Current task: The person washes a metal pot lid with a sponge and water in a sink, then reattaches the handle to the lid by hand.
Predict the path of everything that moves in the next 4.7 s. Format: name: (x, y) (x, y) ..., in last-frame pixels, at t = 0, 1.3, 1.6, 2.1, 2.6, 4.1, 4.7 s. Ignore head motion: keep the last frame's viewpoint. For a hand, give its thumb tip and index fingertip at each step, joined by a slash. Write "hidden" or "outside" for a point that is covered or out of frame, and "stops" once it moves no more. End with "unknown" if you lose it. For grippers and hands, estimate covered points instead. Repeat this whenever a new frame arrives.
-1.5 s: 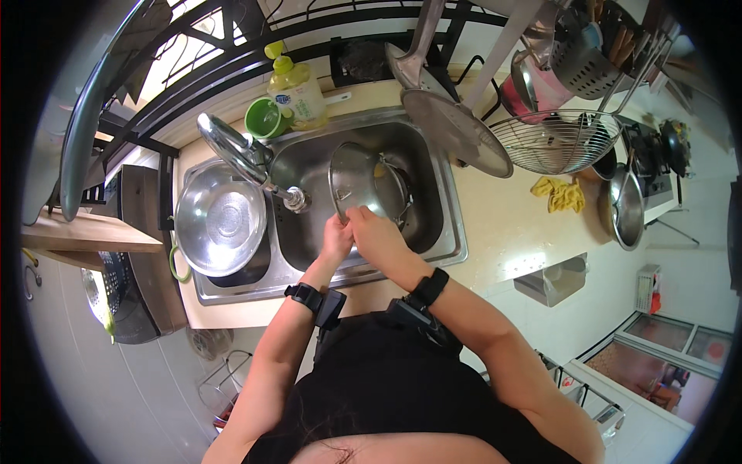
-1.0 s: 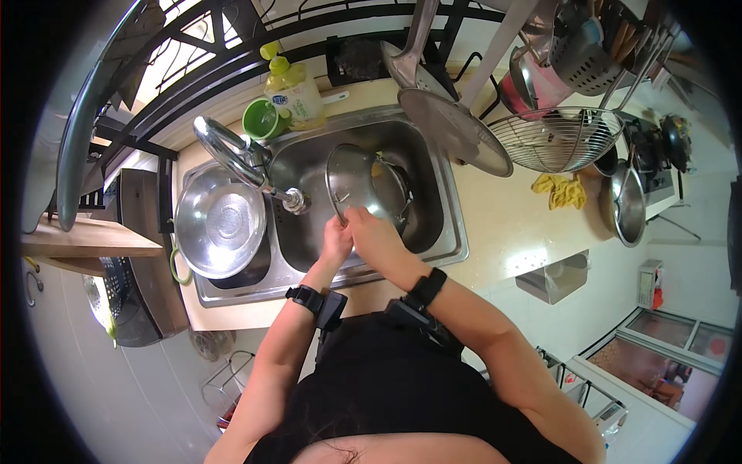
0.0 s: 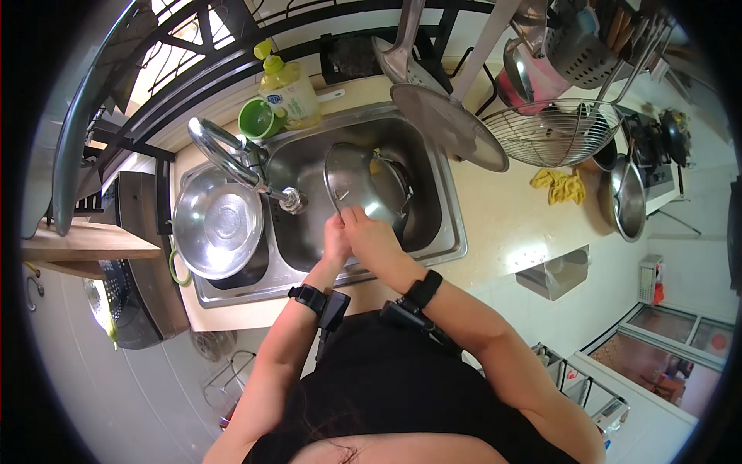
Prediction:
small metal knife: hidden (354, 228) (372, 206) (364, 205) (361, 206) (365, 192) (366, 206)
left hand: (358, 214)/(356, 212) (356, 207)/(357, 209) (360, 206)/(360, 204) (355, 204)/(331, 175) (334, 192)/(332, 186) stops
right hand: (353, 231)/(349, 217) (360, 215)/(359, 203) (369, 203)/(370, 193) (364, 206)/(366, 195) (364, 210)/(363, 200) (364, 193)/(364, 188) (369, 211)/(368, 205)

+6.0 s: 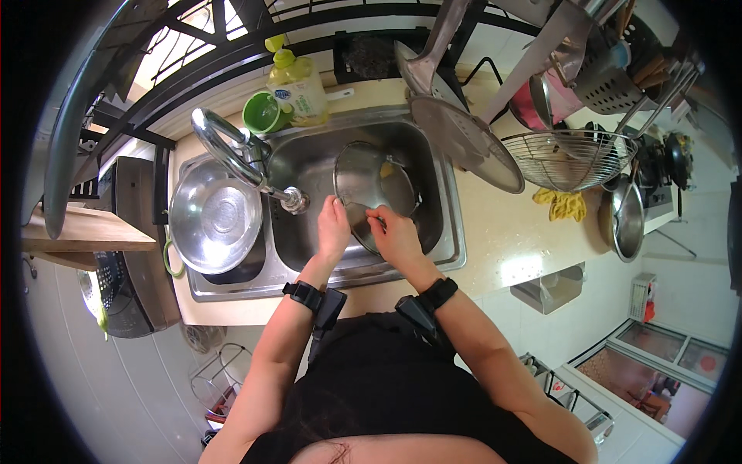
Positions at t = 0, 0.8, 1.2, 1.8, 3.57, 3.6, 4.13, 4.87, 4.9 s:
steel pot lid with black handle: (372, 191) (374, 192) (378, 192) (387, 197) (391, 205) stops
small metal knife: (370, 212) (368, 213) (377, 210) (374, 199) (375, 189) (373, 190) (364, 196) stops
left hand: (338, 196)/(342, 197) (340, 194)/(343, 196) (343, 193)/(347, 195) (345, 195)/(346, 195) (367, 209)/(368, 206) (368, 209)/(367, 208) (373, 205)/(373, 202) stops
right hand: (372, 216)/(372, 211) (370, 215)/(370, 210) (380, 212)/(380, 205) (380, 202)/(377, 196) (378, 192)/(373, 186) (377, 192)/(371, 186) (377, 189)/(374, 187) (381, 178)/(377, 176) (381, 179)/(377, 178)

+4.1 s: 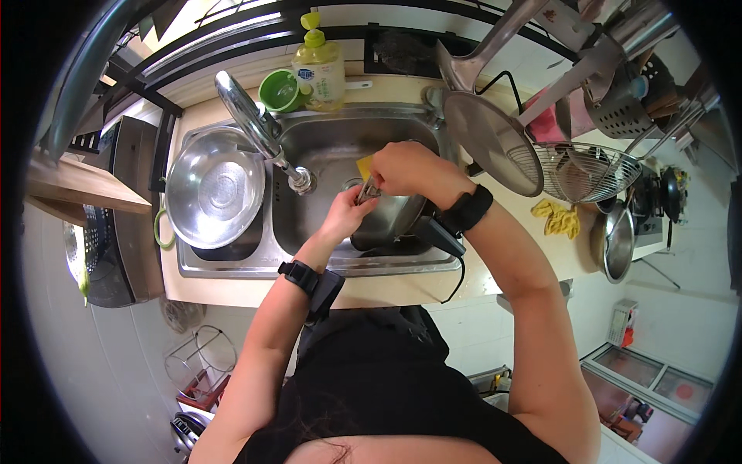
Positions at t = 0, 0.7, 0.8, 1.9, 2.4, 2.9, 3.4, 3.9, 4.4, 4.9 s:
steel pot lid with black handle: (392, 204) (392, 202) (390, 202) (365, 190) (367, 188) (366, 184) (353, 194) (352, 194) (353, 195) (357, 197)
small metal knife: (371, 186) (376, 186) (375, 186) (371, 194) (368, 202) (373, 209) (382, 229) (378, 228) (372, 224) (384, 228)
left hand: (375, 198)/(375, 195) (382, 199)/(380, 191) (381, 198)/(378, 190) (358, 183)/(358, 173) (349, 175)/(362, 168) (351, 164)/(362, 172) (345, 194)/(357, 199) stops
right hand: (385, 181)/(382, 179) (391, 170)/(386, 168) (390, 171)/(386, 169) (373, 202)/(372, 190) (369, 204)/(370, 193) (385, 222)/(383, 210) (389, 240)/(384, 226) (383, 238)/(378, 225) (376, 231)/(372, 218) (392, 235)/(388, 224)

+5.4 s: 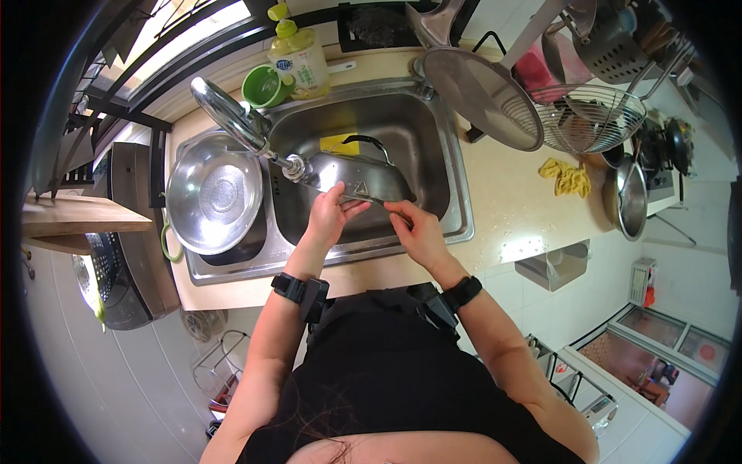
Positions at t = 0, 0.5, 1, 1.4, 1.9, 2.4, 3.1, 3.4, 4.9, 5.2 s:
left hand: (340, 179)/(357, 180) (340, 180)/(356, 180) (338, 181)/(354, 182) (336, 180)/(353, 181) (339, 180)/(354, 180) (339, 177)/(355, 178) (337, 180)/(353, 180) (336, 182)/(353, 183) (327, 182)/(339, 182) (326, 182)/(339, 182)

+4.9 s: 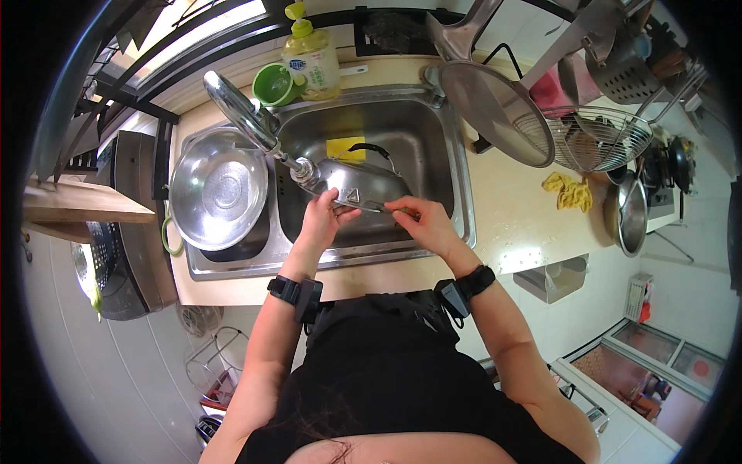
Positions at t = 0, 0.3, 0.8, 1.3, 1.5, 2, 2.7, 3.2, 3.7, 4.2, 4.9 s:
small metal knife: (383, 209) (377, 207) (373, 209) (373, 215) (374, 215) (375, 211) (375, 208) (369, 207) (367, 207) (363, 207) (378, 204)
right hand: (397, 213)/(390, 203) (390, 213)/(384, 203) (385, 216)/(378, 205) (388, 219)/(378, 209) (389, 219)/(380, 209) (390, 217)/(381, 205) (388, 214)/(381, 202) (380, 214)/(373, 201) (377, 217)/(372, 204) (373, 215)/(368, 204) (391, 214)/(385, 202)

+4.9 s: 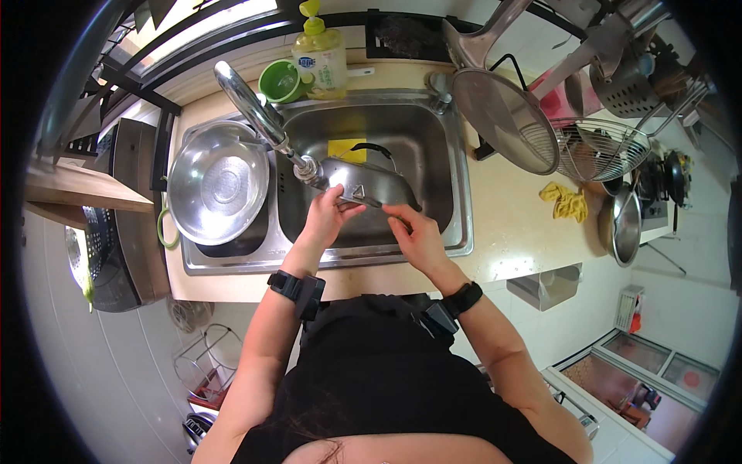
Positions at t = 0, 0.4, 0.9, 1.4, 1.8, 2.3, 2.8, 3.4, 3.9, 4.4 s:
steel pot lid with black handle: (364, 187) (348, 186) (349, 179) (346, 178) (354, 184) (342, 188) stops
small metal knife: (380, 206) (352, 205) (249, 131) (317, 202) (343, 182) (320, 204) (317, 198) (322, 198) (317, 203) (325, 199)
left hand: (339, 181)/(353, 183) (323, 190)/(339, 190) (304, 178)/(322, 177) (312, 155)/(331, 159) (309, 152)/(327, 154) (295, 166)/(323, 164) (304, 168)/(324, 169) (307, 186)/(323, 179) (310, 193)/(324, 186) (309, 186)/(324, 183)
right hand: (392, 217)/(387, 204) (357, 209)/(352, 193) (244, 140)/(249, 136) (325, 207)/(327, 211) (363, 189)/(348, 175) (337, 211)/(320, 204) (331, 206)/(317, 196) (334, 203)/(326, 194) (329, 206)/(322, 200) (341, 201)/(331, 195)

